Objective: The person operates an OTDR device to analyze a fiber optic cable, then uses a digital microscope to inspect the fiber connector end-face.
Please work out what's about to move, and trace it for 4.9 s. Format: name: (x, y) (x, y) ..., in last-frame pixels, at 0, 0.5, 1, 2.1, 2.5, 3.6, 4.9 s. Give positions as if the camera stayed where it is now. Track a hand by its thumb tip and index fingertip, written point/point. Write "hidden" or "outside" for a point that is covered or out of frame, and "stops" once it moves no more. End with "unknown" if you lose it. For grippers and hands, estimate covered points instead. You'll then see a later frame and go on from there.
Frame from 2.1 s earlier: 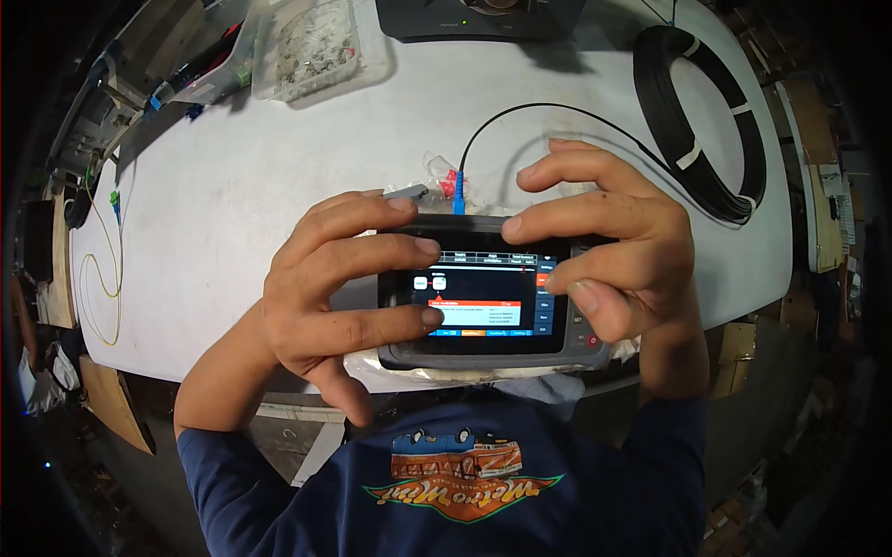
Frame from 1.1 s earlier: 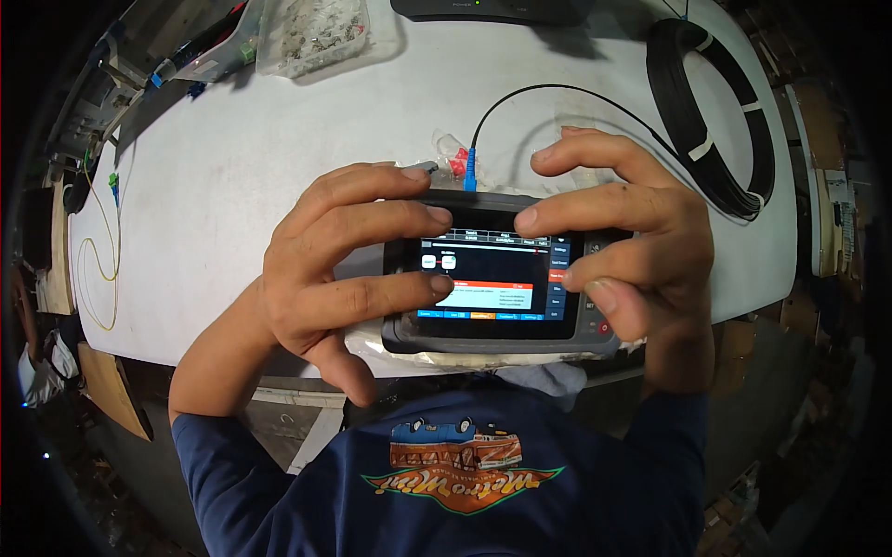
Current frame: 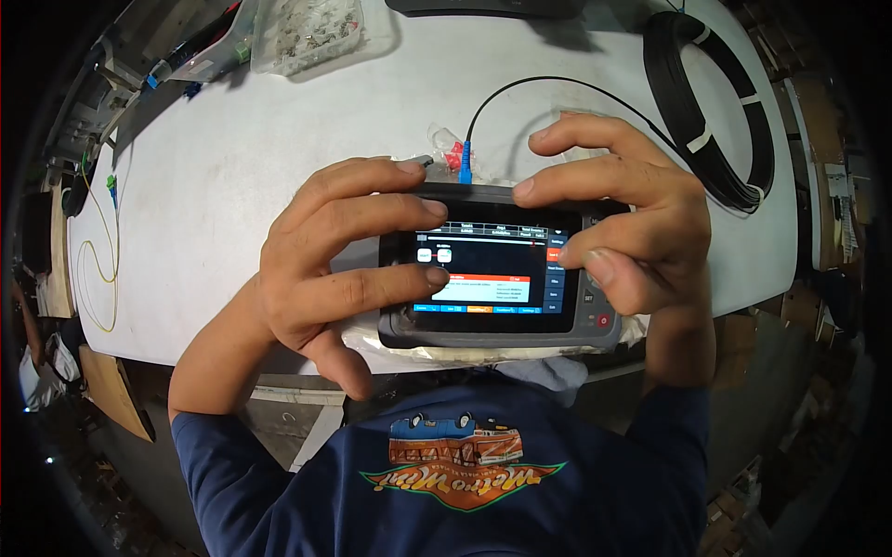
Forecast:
left hand: (367, 423)/(427, 271) (369, 422)/(427, 270) (373, 435)/(429, 295) (365, 445)/(433, 289) (371, 426)/(430, 267) (345, 399)/(415, 224) (363, 396)/(419, 228)
right hand: (595, 259)/(574, 243) (594, 273)/(574, 253) (594, 275)/(577, 252) (608, 280)/(582, 251) (594, 275)/(574, 247) (601, 271)/(573, 248) (602, 272)/(578, 250)

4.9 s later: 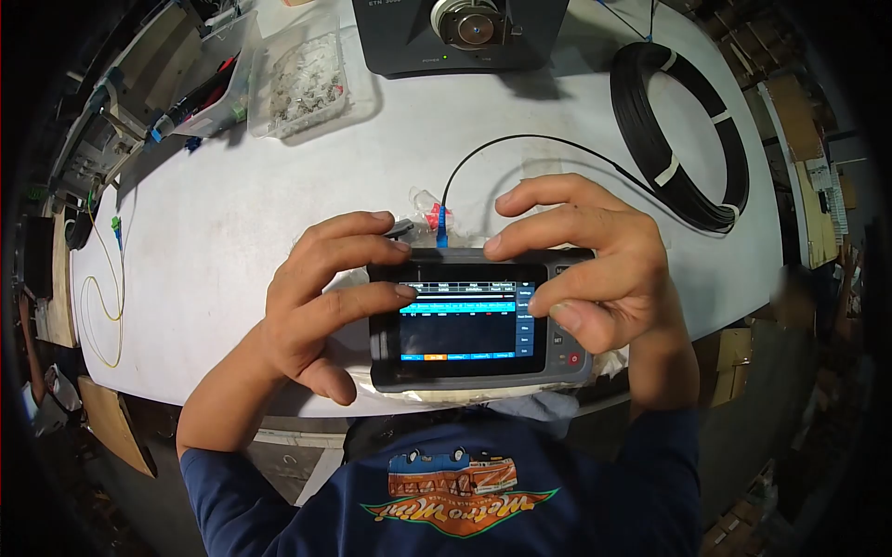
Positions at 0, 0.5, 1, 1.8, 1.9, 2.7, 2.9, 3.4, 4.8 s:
left hand: (359, 432)/(402, 288) (360, 433)/(401, 291) (361, 437)/(403, 294) (341, 470)/(397, 346) (320, 471)/(386, 353) (329, 494)/(402, 356) (325, 490)/(402, 348) (326, 482)/(401, 340) unknown

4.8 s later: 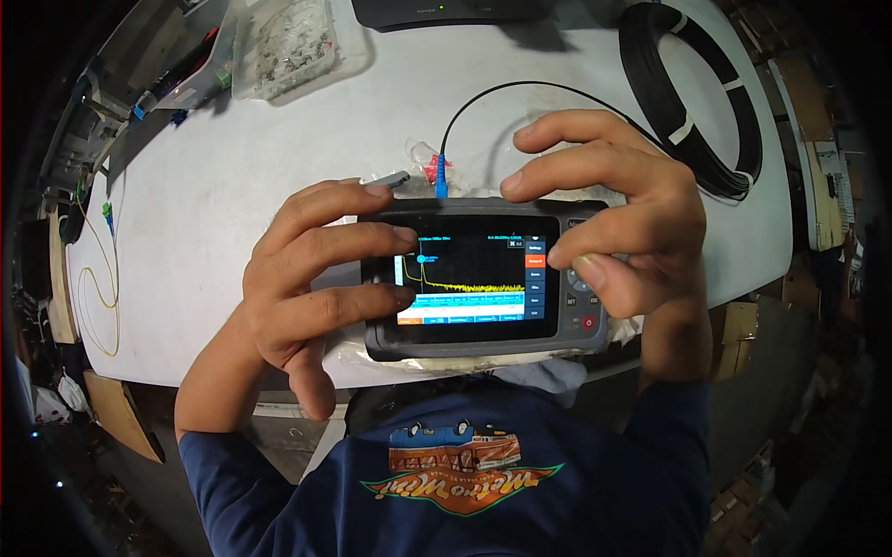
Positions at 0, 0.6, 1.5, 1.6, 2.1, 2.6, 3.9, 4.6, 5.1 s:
right hand: (592, 267)/(564, 245) (590, 263)/(561, 245) (587, 260)/(554, 243) (587, 260)/(553, 243) (585, 258)/(553, 232) (586, 256)/(553, 231) (451, 169)/(461, 194) (422, 198)/(456, 200) (421, 193)/(460, 202)

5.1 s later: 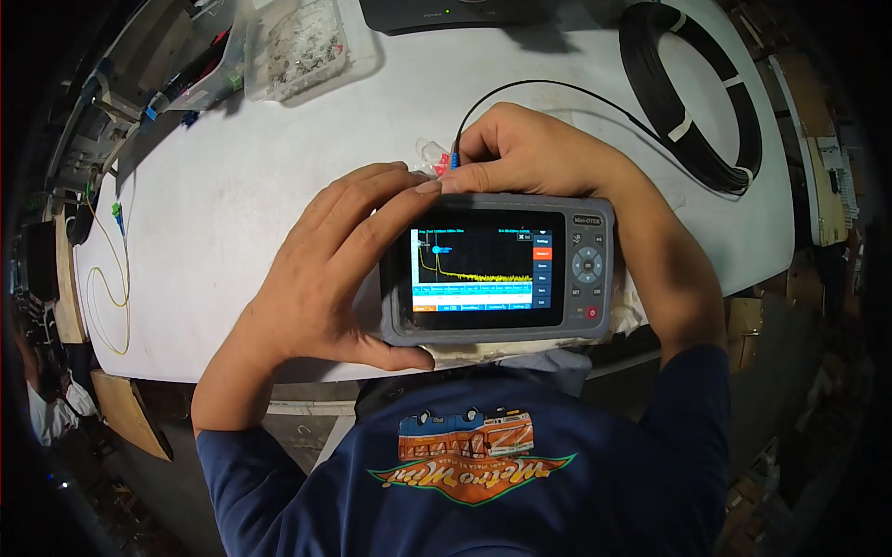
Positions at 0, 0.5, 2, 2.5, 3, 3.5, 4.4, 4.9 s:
grey handheld OTDR tester: (498, 269) (498, 268) (205, 204) (212, 198) stops
coiled black fiber cable with blue connectors: (690, 99) (689, 99) (692, 71) (697, 71) (714, 78) (723, 82) (690, 59) (694, 64)
small translucent dust cap: hidden hidden hidden hidden hidden hidden (358, 69) (378, 68)
left hand: (426, 347)/(442, 187) (426, 349)/(442, 190) (175, 269)/(150, 190) (234, 110)/(232, 60) (304, 43)/(294, 41) (338, 17)/(347, 36) (353, 63)/(377, 64) (356, 60)/(382, 62)
right hand: (433, 190)/(469, 199) (432, 191)/(469, 196) (488, 55)/(467, 27) (486, 64)/(473, 39) (472, 64)/(472, 36) (478, 57)/(478, 42) (458, 84)/(447, 61) (457, 84)/(448, 63)

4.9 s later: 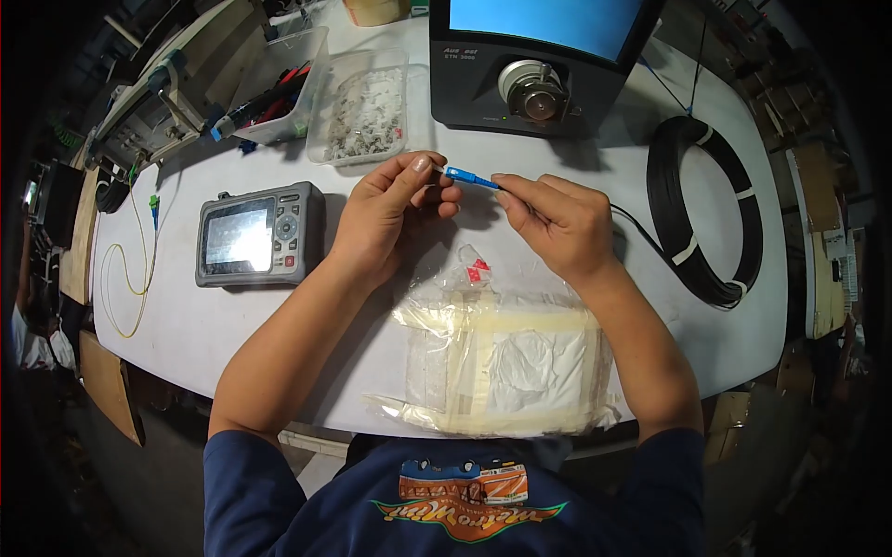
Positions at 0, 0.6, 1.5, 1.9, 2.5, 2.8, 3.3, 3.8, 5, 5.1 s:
coiled black fiber cable with blue connectors: (704, 212) (707, 212) (716, 211) (720, 218) (734, 247) (743, 247) (756, 258) (759, 261) (700, 239) (704, 242)
small translucent dust cap: (438, 168) (458, 185) hidden hidden hidden hidden hidden hidden hidden hidden
left hand: (420, 157)/(441, 161) (447, 179)/(458, 178) (444, 217)/(472, 216) (443, 199)/(455, 197) (506, 268)/(513, 246) (536, 259)/(537, 244) (626, 249)/(638, 230) (669, 203)/(667, 194) (597, 283)/(596, 266) (603, 276)/(594, 258)
right hand: (502, 200)/(498, 180) (493, 208)/(494, 193) (490, 232)/(494, 214) (591, 179)/(630, 125) (712, 323)/(722, 296) (756, 333)/(762, 301) (713, 264)/(729, 265) (718, 307)/(743, 308) (642, 273)/(670, 265) (648, 277)/(670, 262)

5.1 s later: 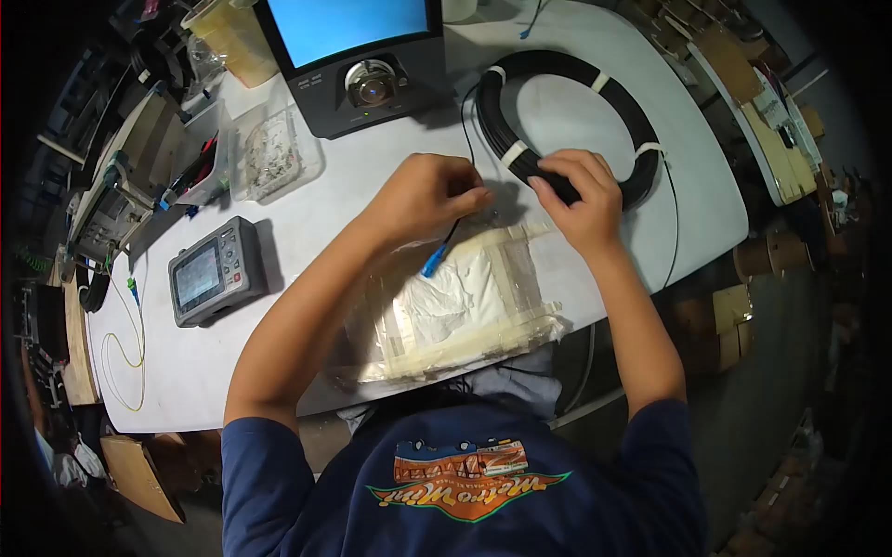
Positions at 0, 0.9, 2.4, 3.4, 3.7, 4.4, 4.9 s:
coiled black fiber cable with blue connectors: (567, 131) (543, 124) (522, 116) (516, 129) (515, 131) (523, 123) (523, 123)
left hand: (483, 199)/(474, 189) (416, 237)/(412, 253) (424, 302)/(435, 273) (406, 293)/(434, 243) stops
right hand: (529, 184)/(545, 163) (454, 196)/(453, 189) (442, 270)/(438, 260) (426, 298)/(427, 285) (426, 298)/(425, 284) (430, 296)/(426, 284) (424, 289)/(418, 277)

